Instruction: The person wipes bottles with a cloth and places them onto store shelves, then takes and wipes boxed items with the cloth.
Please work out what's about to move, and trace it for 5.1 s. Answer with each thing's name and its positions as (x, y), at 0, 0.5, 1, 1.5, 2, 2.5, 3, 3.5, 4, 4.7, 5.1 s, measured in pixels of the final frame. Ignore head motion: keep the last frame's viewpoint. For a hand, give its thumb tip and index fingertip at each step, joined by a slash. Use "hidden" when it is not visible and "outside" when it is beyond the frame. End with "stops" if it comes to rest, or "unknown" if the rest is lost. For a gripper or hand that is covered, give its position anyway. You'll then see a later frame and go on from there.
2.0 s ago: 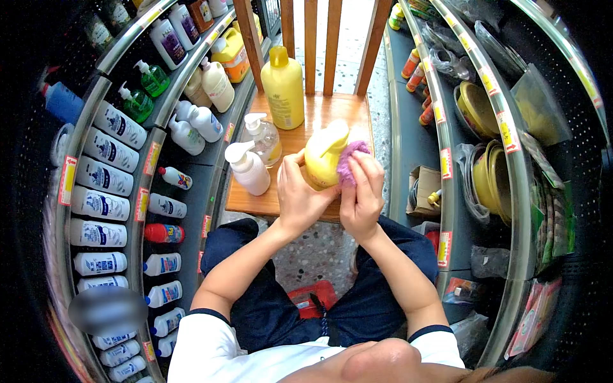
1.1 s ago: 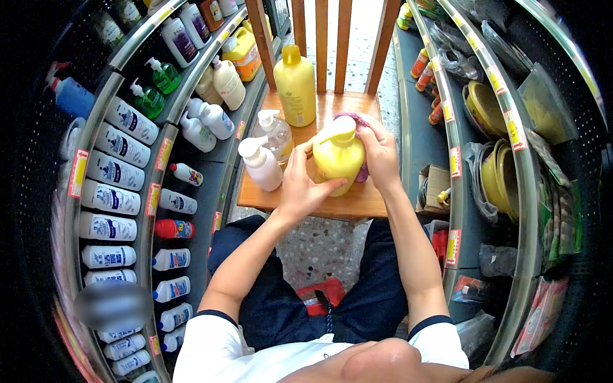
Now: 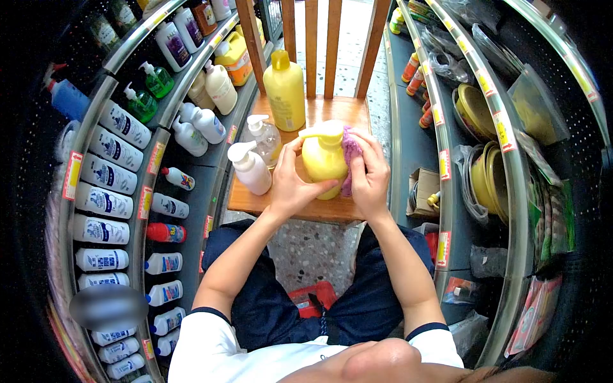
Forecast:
yellow pump bottle with pale pump: (325, 161) (330, 164) (336, 168) (329, 171) (333, 170) (330, 168) (331, 174) stops
purple cloth: (351, 153) (348, 133) (363, 160) (352, 179) (359, 163) (349, 145) (358, 171) (357, 192) (355, 175) (358, 177) (349, 197)
left hand: (335, 180)/(305, 138) (330, 186)/(306, 128) (315, 173)/(303, 148) (339, 191)/(312, 153) (341, 191)/(313, 151) (326, 191)/(312, 141) (322, 192)/(307, 155) (342, 212)/(317, 153) (330, 204)/(319, 151) (329, 202)/(313, 153) (332, 205)/(315, 165)
right hand: (357, 152)/(350, 137) (344, 128)/(329, 128) (369, 157)/(366, 143) (353, 189)/(360, 167) (361, 153)/(352, 139) (337, 128)/(325, 135) (360, 148)/(349, 140) (363, 189)/(364, 170) (361, 164)/(352, 149) (366, 167)/(353, 152) (358, 180)/(349, 171)

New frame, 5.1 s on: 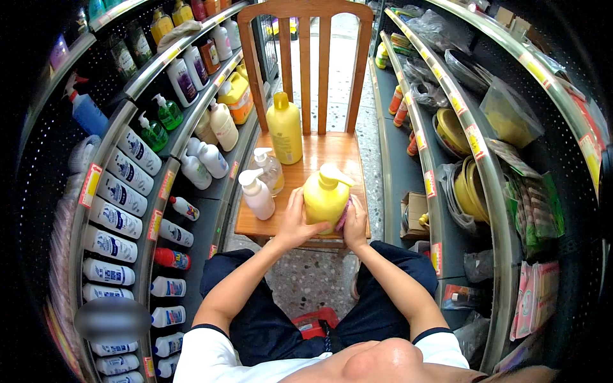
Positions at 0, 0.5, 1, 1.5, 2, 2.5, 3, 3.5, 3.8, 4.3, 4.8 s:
yellow pump bottle with pale pump: (326, 199) (326, 198) (323, 196) (324, 195) (320, 195) (319, 191) (319, 187) (321, 185) (318, 184) (307, 183) (307, 186)
purple cloth: (344, 216) (344, 212) (344, 191) (346, 189) (338, 219) (342, 205) (341, 175) (343, 176) (341, 175) (322, 203) (314, 226)
left hand: (329, 221)/(313, 188) (333, 220)/(314, 185) (330, 220)/(316, 180) (323, 221)/(314, 179) (318, 220)/(309, 183) (322, 214)/(306, 178) (327, 216)/(310, 175) (336, 207)/(306, 177) (325, 202)/(312, 176) (284, 180)/(312, 178) (277, 177)/(318, 173)
right hand: (350, 201)/(342, 194) (353, 198)/(346, 191) (348, 182)/(341, 169) (351, 173)/(336, 170) (342, 194)/(336, 197) (348, 184)/(339, 181) (346, 166)/(339, 162) (346, 164)/(335, 159) (343, 171)/(340, 154) (325, 222)/(315, 206) (317, 249)/(301, 238)

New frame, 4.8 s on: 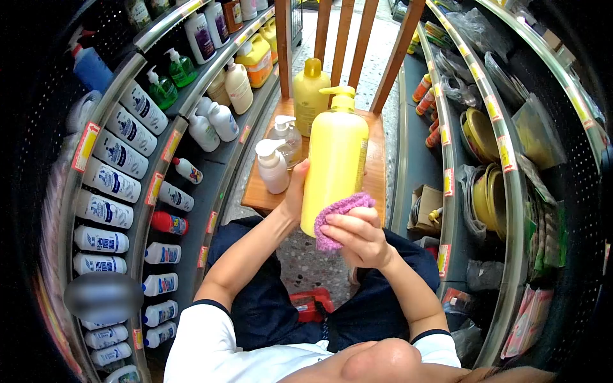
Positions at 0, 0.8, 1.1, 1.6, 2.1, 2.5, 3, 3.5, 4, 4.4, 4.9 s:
yellow pump bottle with pale pump: (334, 167) (345, 177) (339, 171) (342, 168) (357, 156) (345, 150) (347, 157) (359, 180) (356, 176) (343, 163) (347, 165)
purple cloth: (340, 215) (377, 157) (368, 184) (343, 237) (355, 223) (367, 195) (350, 197) (374, 172) (390, 163) (365, 194) (332, 239)
left hand: (303, 153)/(347, 154) (324, 168)/(350, 171) (318, 167)/(340, 159) (320, 169)/(338, 150) (329, 158)/(336, 134) (337, 160)/(335, 143) (322, 157)/(354, 162) (341, 191)/(358, 169) (348, 196)/(350, 162) (335, 182)/(338, 148) (336, 189)/(340, 151)
right hand: (338, 240)/(325, 228) (381, 156)/(381, 134) (371, 179)/(365, 162) (359, 193)/(339, 189) (378, 177)/(360, 170) (377, 182)/(375, 167) (344, 221)/(338, 206) (378, 177)/(376, 158) (400, 156)/(382, 145) (374, 175)/(354, 171) (354, 188)/(332, 186)

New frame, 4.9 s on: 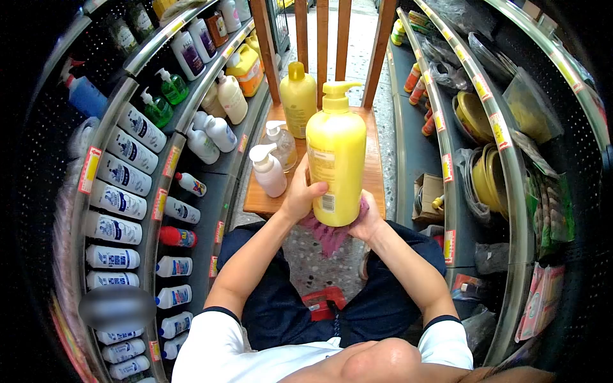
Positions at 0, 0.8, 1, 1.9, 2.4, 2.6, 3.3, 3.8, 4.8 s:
yellow pump bottle with pale pump: (336, 161) (335, 147) (329, 152) (344, 175) (335, 165) (340, 168) (340, 140) (352, 135) (360, 110)
purple cloth: (331, 235) (364, 189) (344, 191) (376, 161) (360, 202) (337, 231) (349, 212) (382, 179) (377, 162)
left hand: (326, 184)/(329, 148) (321, 157)/(333, 143) (304, 153)/(340, 149) (327, 181)/(350, 163) (323, 178)/(331, 151) (335, 192)/(329, 150) (349, 161)/(324, 126) (362, 157)/(331, 123) (371, 131)/(343, 101)
right hand: (348, 182)/(327, 183) (370, 176)/(365, 164) (338, 202)/(337, 184) (378, 153)/(366, 148) (360, 180)/(343, 176) (354, 186)/(335, 183) (364, 173)/(350, 172) (400, 152)/(385, 155) (394, 137)/(381, 147)

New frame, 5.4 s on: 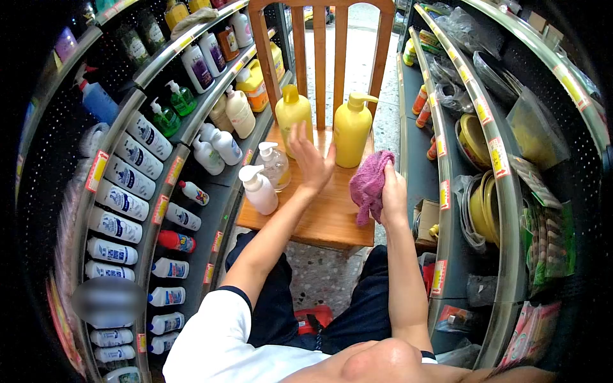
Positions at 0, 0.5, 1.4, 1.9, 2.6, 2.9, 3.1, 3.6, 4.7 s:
yellow pump bottle with bright yellow pump: (293, 117) (293, 112) (332, 194) (321, 204) (331, 196) stops
purple cloth: (369, 184) (372, 187) (387, 169) (319, 179) (340, 162) (350, 171) (363, 173) (334, 160) (351, 185)
left hand: (332, 144)/(302, 121) (314, 121)/(265, 116) (344, 212)/(318, 174) stops
right hand: (389, 161)/(374, 172) (391, 164)/(375, 170) (388, 173)/(382, 158) (323, 182)/(323, 167) (344, 156)/(339, 157) (354, 159)/(345, 159) (376, 163)/(364, 154) (331, 163)/(333, 152) (351, 182)/(344, 166)

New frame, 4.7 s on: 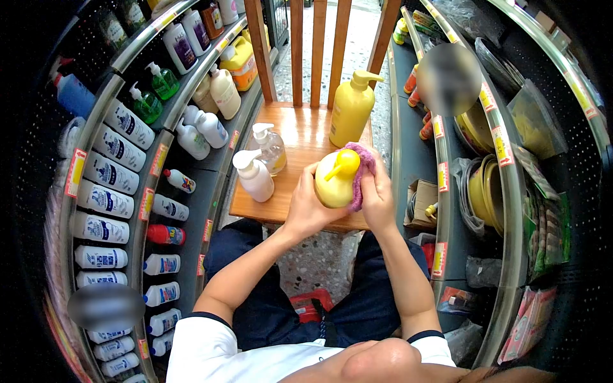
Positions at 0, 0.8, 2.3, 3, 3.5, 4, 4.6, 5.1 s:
yellow pump bottle with bright yellow pump: (336, 180) (336, 179) (335, 172) (338, 173) (337, 175) (330, 169) (339, 170) (336, 172)
purple cloth: (362, 170) (361, 174) (360, 180) (355, 148) (363, 157) (356, 176) (361, 159) (364, 157)
left hand: (351, 204)/(323, 163) (342, 210)/(319, 164) (342, 196)/(321, 156) (333, 199)/(315, 159) (337, 199)/(323, 163) (336, 193)/(311, 156) (334, 196)/(313, 159) (340, 194)/(321, 158)
right hand: (362, 168)/(354, 150) (362, 170)/(358, 151) (354, 184)/(366, 164) (349, 133)/(342, 133) (367, 153)/(361, 142) (351, 180)/(363, 161) (355, 134)/(348, 133) (365, 149)/(362, 140)

